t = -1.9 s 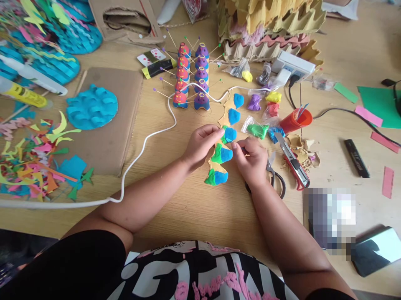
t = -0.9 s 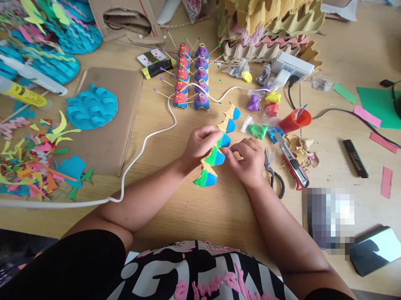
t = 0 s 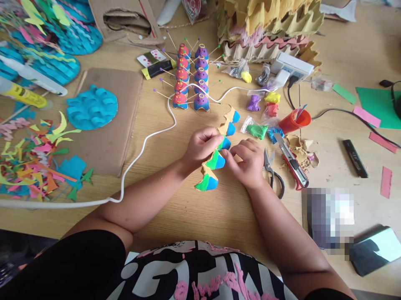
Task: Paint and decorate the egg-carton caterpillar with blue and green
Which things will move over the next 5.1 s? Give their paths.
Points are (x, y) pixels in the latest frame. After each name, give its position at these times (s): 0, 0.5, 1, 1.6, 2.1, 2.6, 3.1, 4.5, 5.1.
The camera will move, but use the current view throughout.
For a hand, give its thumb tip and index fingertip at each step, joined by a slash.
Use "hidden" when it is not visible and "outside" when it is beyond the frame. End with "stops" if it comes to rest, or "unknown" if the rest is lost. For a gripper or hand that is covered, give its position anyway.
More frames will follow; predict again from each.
blue and green egg-carton strip: (221, 143) (220, 144) (221, 144) (221, 145) (221, 146) (222, 145) (221, 144) (228, 128) (231, 130)
thin blue sculpting tool: hidden hidden hidden hidden hidden (228, 149) (226, 149) (239, 141) (238, 142)
left hand: (229, 136)/(209, 147) (227, 137)/(208, 147) (226, 137)/(208, 148) (226, 138)/(210, 149) (226, 139)/(210, 148) (229, 136)/(209, 148) (225, 137)/(208, 148) (223, 119)/(222, 135) (227, 123)/(231, 140)
right hand: (222, 149)/(229, 158) (224, 149)/(230, 159) (222, 150)/(229, 160) (224, 149)/(231, 161) (223, 150)/(231, 162) (226, 148)/(234, 161) (224, 149)/(232, 162) (241, 141)/(240, 154) (239, 141)/(237, 153)

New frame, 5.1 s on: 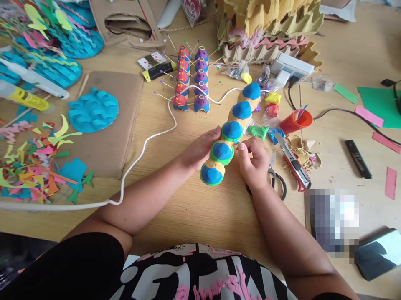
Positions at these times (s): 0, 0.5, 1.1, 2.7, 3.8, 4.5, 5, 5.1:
right hand: (239, 143)/(238, 154) (240, 142)/(241, 157) (241, 142)/(242, 156) (240, 144)/(241, 159) (231, 146)/(236, 158) stops

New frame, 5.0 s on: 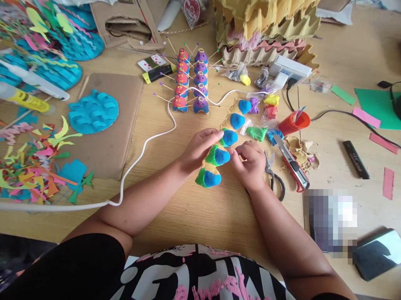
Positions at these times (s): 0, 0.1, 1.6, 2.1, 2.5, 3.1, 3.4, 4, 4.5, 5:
blue and green egg-carton strip: (227, 138) (227, 139) (229, 134) (237, 139) (235, 141) (232, 145) (230, 144) (234, 139) stops
left hand: (228, 128)/(219, 145) (228, 128)/(219, 145) (227, 124)/(222, 139) (230, 136)/(227, 145) (229, 134)/(227, 146) (229, 133)/(229, 142) (228, 129)/(229, 142) (229, 135)/(230, 143) stops
right hand: (228, 148)/(234, 160) (229, 149)/(234, 160) (249, 141)/(250, 154) (250, 137)/(248, 151) (247, 141)/(245, 150) (243, 142)/(243, 152) (242, 142)/(244, 155) (245, 141)/(247, 154) (241, 144)/(236, 148) (235, 146)/(235, 150)

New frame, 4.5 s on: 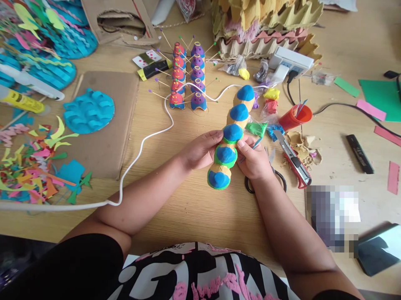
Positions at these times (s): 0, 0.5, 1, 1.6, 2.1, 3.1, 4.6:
left hand: (227, 132)/(230, 143) (228, 131)/(231, 141) (230, 135)/(228, 145) (236, 151)/(227, 125) (237, 153)/(234, 127) (238, 148)/(233, 129) (235, 149)/(236, 126)
right hand: (239, 140)/(235, 144) (234, 142)/(234, 146) (240, 138)/(241, 148) (249, 131)/(243, 146) (245, 132)/(241, 146) (243, 135)/(242, 148) (249, 130)/(237, 143)

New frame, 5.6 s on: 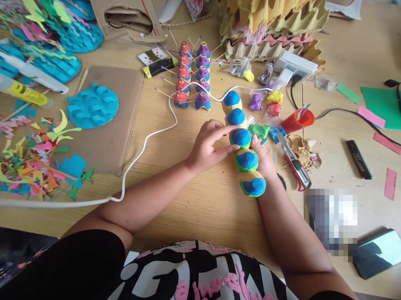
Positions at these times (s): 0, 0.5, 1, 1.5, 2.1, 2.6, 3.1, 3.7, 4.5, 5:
blue and green egg-carton strip: (241, 138) (245, 136) (238, 136) (239, 137) (236, 134) (232, 134) (234, 140) (235, 140) (229, 128) (228, 127)
thin blue sculpting tool: hidden (267, 142) (261, 146) (262, 145) (259, 147) (256, 148) (253, 149) (254, 148) (248, 155) (246, 158)
left hand: (239, 150)/(238, 126) (235, 132)/(231, 141) (229, 128)/(231, 139) (231, 131)/(232, 143) (229, 126)/(234, 135) (231, 120)/(229, 135) (238, 129)/(227, 138) (236, 129)/(228, 141) (227, 117)/(225, 128) (223, 110)/(222, 129)

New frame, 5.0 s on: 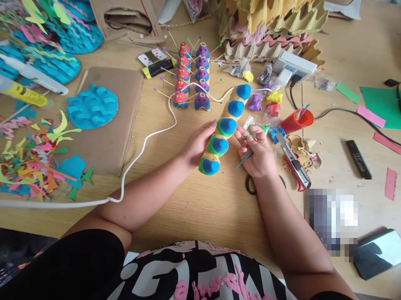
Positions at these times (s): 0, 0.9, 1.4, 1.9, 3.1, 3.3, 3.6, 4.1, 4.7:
left hand: (221, 111)/(221, 129) (222, 116)/(221, 134) (222, 118)/(222, 136) (221, 119)/(229, 134) (224, 122)/(232, 131) (224, 121)/(232, 130) (224, 121)/(231, 129) (226, 123)/(231, 131) (222, 123)/(236, 125)
right hand: (245, 134)/(250, 130) (248, 135)/(247, 134) (256, 130)/(248, 149) (246, 135)/(247, 141) (242, 138)/(245, 142) (241, 138)/(244, 142) (240, 138)/(244, 144) (239, 136)/(242, 143) (237, 140)/(241, 139)

